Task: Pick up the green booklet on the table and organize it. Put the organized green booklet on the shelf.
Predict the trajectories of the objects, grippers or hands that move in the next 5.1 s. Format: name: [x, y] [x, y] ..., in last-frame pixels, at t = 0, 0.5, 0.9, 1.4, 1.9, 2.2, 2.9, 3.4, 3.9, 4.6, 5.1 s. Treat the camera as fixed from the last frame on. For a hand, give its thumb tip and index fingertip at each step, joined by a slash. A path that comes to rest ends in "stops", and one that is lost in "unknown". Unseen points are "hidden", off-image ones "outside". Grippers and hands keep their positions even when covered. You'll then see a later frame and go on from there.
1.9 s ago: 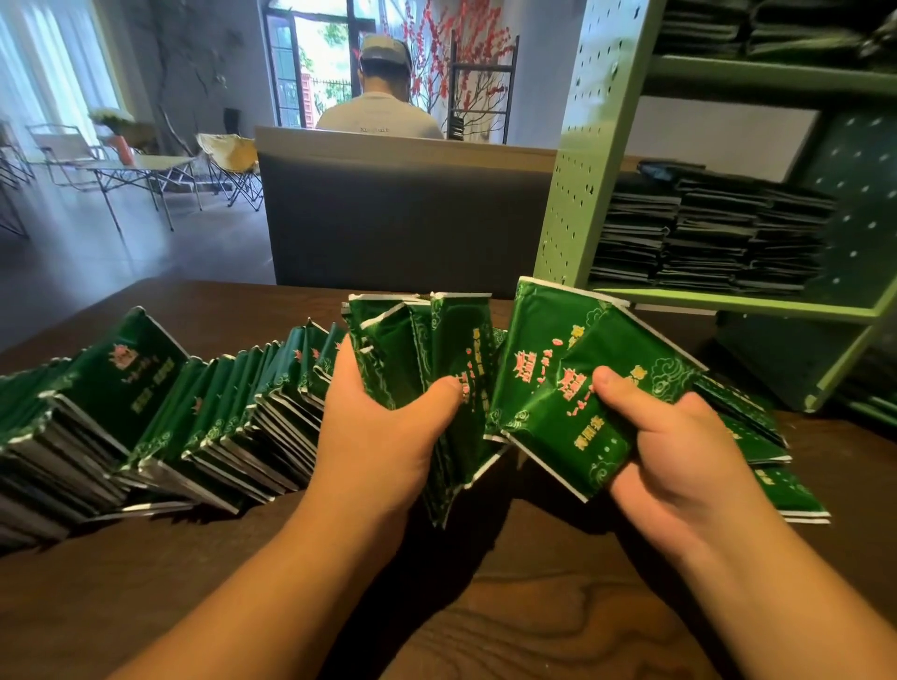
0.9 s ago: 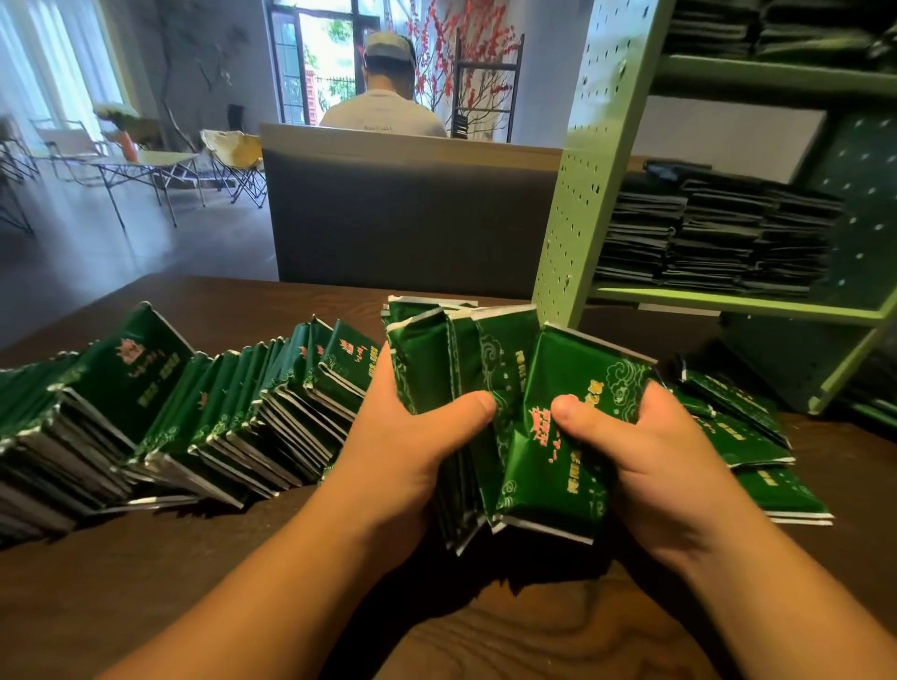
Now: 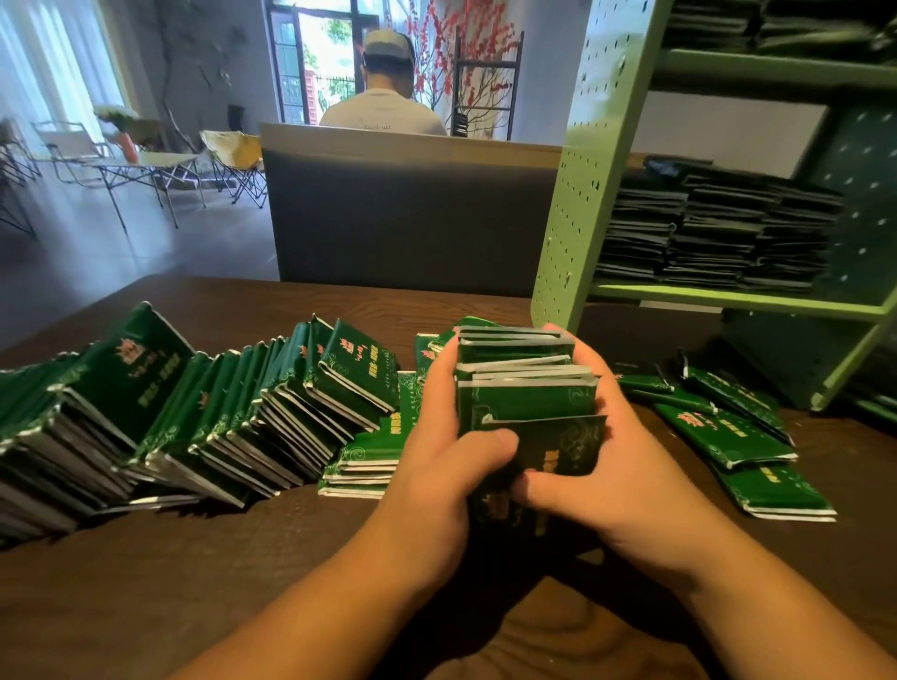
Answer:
stack of green booklets: [527, 414] [531, 434] [562, 409] [545, 387] [574, 344] [812, 155] hidden hidden outside outside outside
left hand: [516, 453]/[498, 344] [540, 487]/[486, 331] [557, 454]/[502, 339] [528, 424]/[485, 327] [568, 379]/[532, 293] [772, 209]/[688, 178] unknown
right hand: [508, 496]/[536, 328] [513, 506]/[528, 362] [554, 451]/[549, 359] [554, 440]/[547, 354] [560, 372]/[613, 286] [737, 430]/[849, 238] unknown

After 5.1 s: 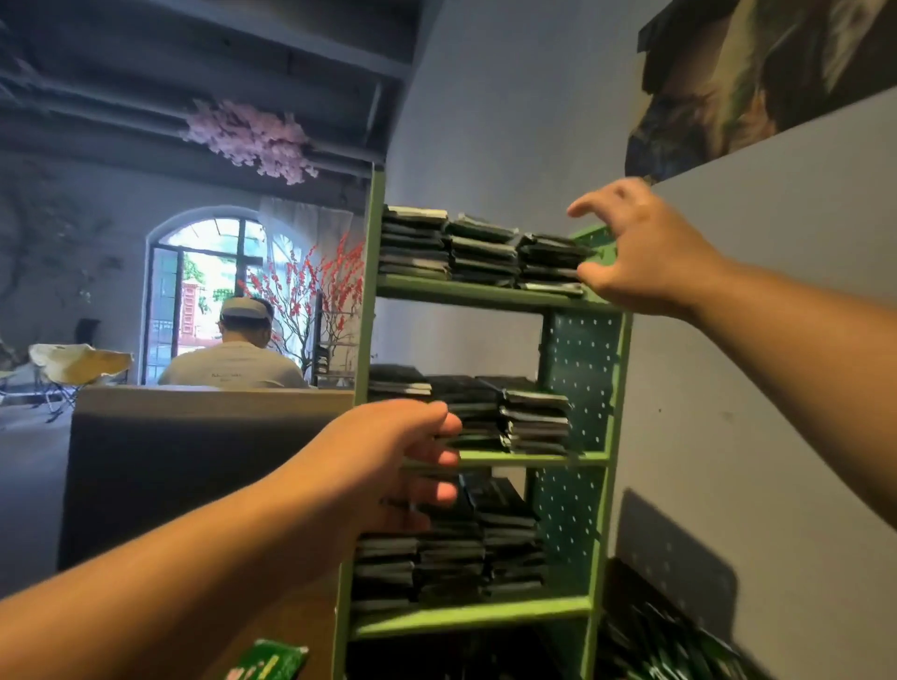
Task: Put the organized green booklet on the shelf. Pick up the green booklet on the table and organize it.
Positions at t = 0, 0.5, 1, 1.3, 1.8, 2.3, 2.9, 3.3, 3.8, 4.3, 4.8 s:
left hand: [447, 413]/[469, 434] outside outside outside outside outside outside outside outside outside outside
right hand: [579, 267]/[567, 214] outside/[749, 637] outside outside outside outside outside outside outside outside outside

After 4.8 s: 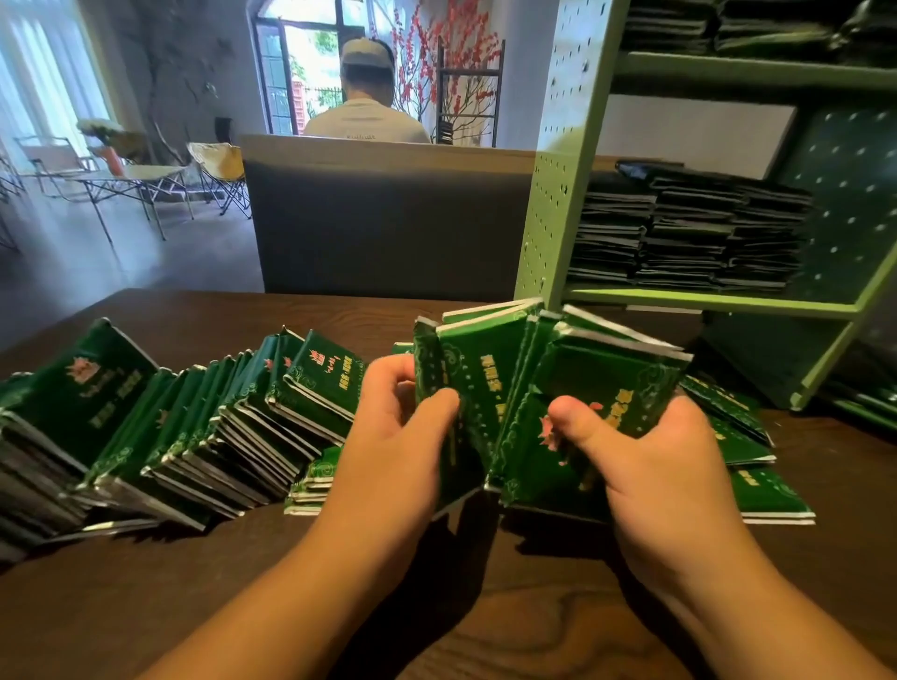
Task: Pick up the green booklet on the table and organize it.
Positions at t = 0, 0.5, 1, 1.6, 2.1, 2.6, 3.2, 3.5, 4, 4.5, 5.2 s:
stack of green booklets: [540, 409] [522, 437] [512, 435] [531, 421] [513, 439] [517, 448] [518, 457] [526, 432] [519, 443] [541, 428] [650, 288]
left hand: [454, 394]/[457, 369] [462, 384]/[503, 390] [486, 436]/[498, 406] [486, 407]/[478, 362] [470, 384]/[470, 373] [501, 409]/[513, 393] [505, 432]/[518, 396] [502, 484]/[485, 346] [506, 498]/[500, 382] [525, 474]/[512, 382] [670, 344]/[627, 268]
right hand: [554, 406]/[568, 388] [559, 410]/[523, 400] [556, 413]/[538, 392] [526, 414]/[553, 421] [573, 387]/[505, 392] [540, 429]/[523, 407] [533, 460]/[515, 407] [526, 452]/[547, 379] [517, 489]/[529, 397] [542, 459]/[547, 383] [675, 362]/[754, 272]

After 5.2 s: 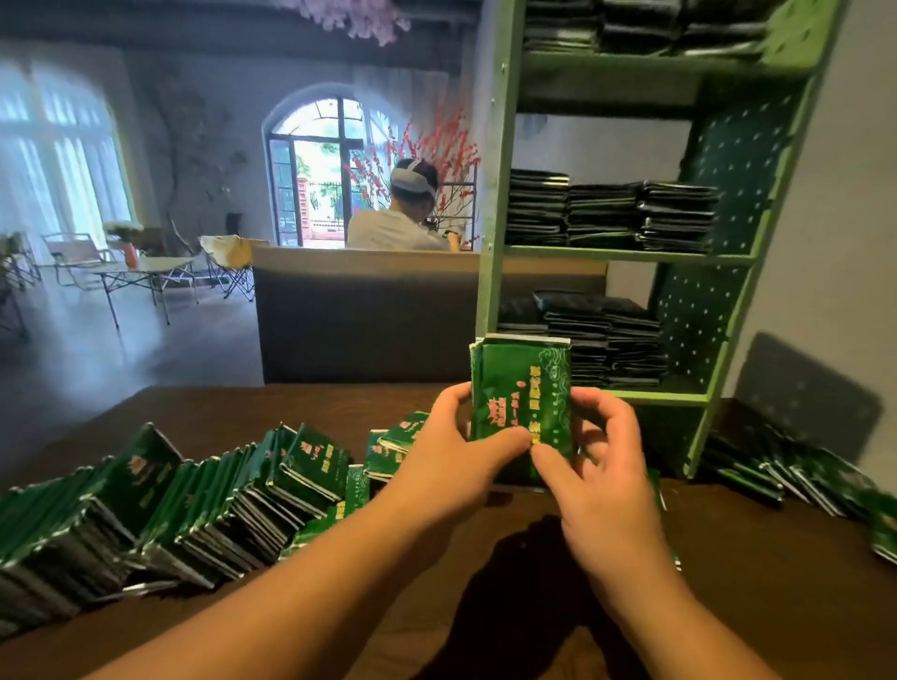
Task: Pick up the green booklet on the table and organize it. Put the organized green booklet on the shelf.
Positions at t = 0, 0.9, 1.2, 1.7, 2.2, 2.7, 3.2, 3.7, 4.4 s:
stack of green booklets: [521, 400] [557, 295] [527, 291] stops
left hand: [527, 438]/[503, 389] [489, 348]/[496, 363] [471, 362]/[477, 375] [458, 374]/[468, 385] [456, 384]/[466, 394] [464, 397]/[469, 405] [478, 402]/[484, 409] [495, 418]/[501, 422] [525, 479]/[524, 478]
right hand: [531, 450]/[562, 396] [576, 293]/[563, 277] [536, 269]/[568, 276] [545, 274]/[570, 276] [566, 283]/[563, 286] [581, 327]/[573, 320] [590, 326]/[585, 307] [619, 371]/[588, 332] [581, 534]/[593, 449]

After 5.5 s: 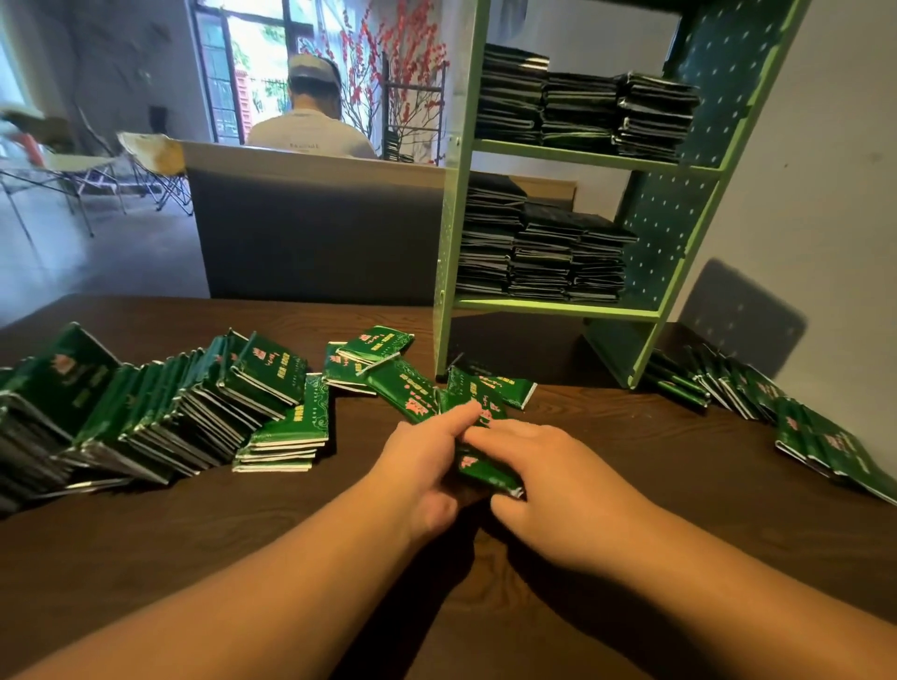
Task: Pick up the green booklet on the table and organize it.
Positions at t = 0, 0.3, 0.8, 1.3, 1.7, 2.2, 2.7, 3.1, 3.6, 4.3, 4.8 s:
stack of green booklets: [462, 421] [437, 435] [404, 419] [386, 405] [420, 423] [409, 418] [423, 409] [434, 402] [427, 391] [426, 395] [434, 384]
left hand: [490, 411]/[472, 415] [432, 434]/[416, 415] [405, 412]/[390, 397] [382, 394]/[362, 387] [411, 424]/[411, 408] [380, 360]/[399, 385] [389, 397]/[406, 374] [406, 411]/[403, 376] [350, 375]/[373, 364] [411, 415]/[418, 403] [388, 412]/[381, 384]
right hand: [482, 486]/[444, 412] [485, 415]/[467, 397] [480, 401]/[501, 394] [511, 371]/[502, 355] [483, 370]/[468, 352] [449, 417]/[442, 383] [452, 391]/[443, 377] [461, 384]/[441, 367] [479, 363]/[450, 357] [467, 377]/[445, 362] [477, 368]/[468, 352]

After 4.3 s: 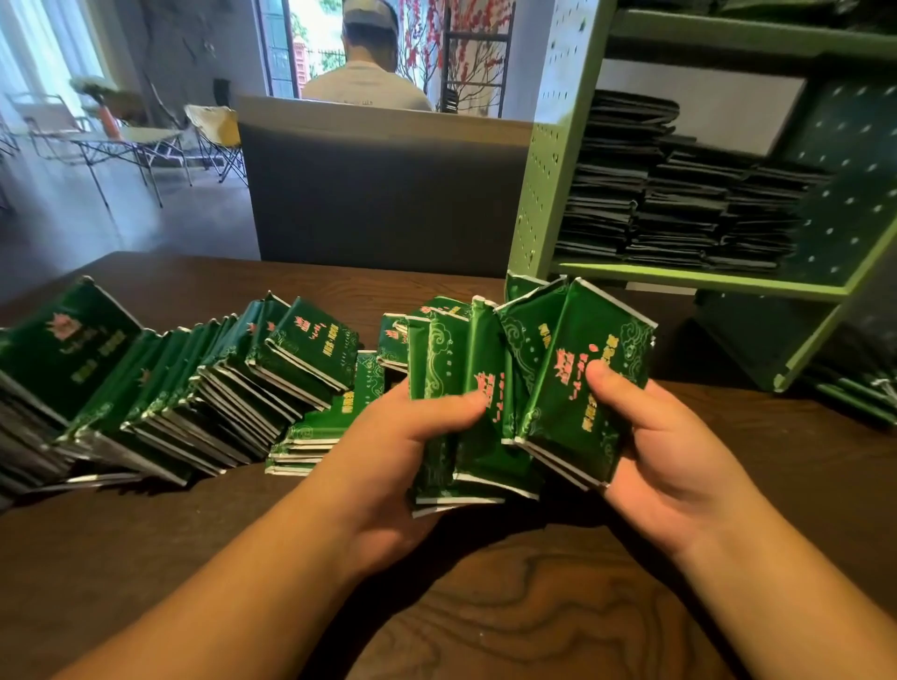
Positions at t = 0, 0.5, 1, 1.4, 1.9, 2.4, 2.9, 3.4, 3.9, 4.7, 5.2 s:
stack of green booklets: [519, 393] [529, 378] [508, 395] [502, 390] [494, 394] [505, 397] [516, 409] [501, 387] [511, 406] [518, 405] [530, 391]
left hand: [509, 429]/[511, 406] [468, 416]/[461, 376] [492, 406]/[485, 367] [495, 409]/[485, 380] [463, 362]/[505, 366] [473, 368]/[475, 358] [504, 391]/[494, 358] [477, 380]/[496, 366] [514, 430]/[517, 385] [528, 428]/[487, 328] [494, 476]/[502, 336]
right hand: [582, 372]/[544, 347] [595, 360]/[575, 335] [560, 388]/[507, 368] [562, 380]/[530, 358] [558, 398]/[521, 374] [552, 394]/[534, 369] [560, 423]/[509, 373] [574, 388]/[540, 351] [557, 401]/[526, 368] [542, 419]/[522, 362] [535, 444]/[543, 344]

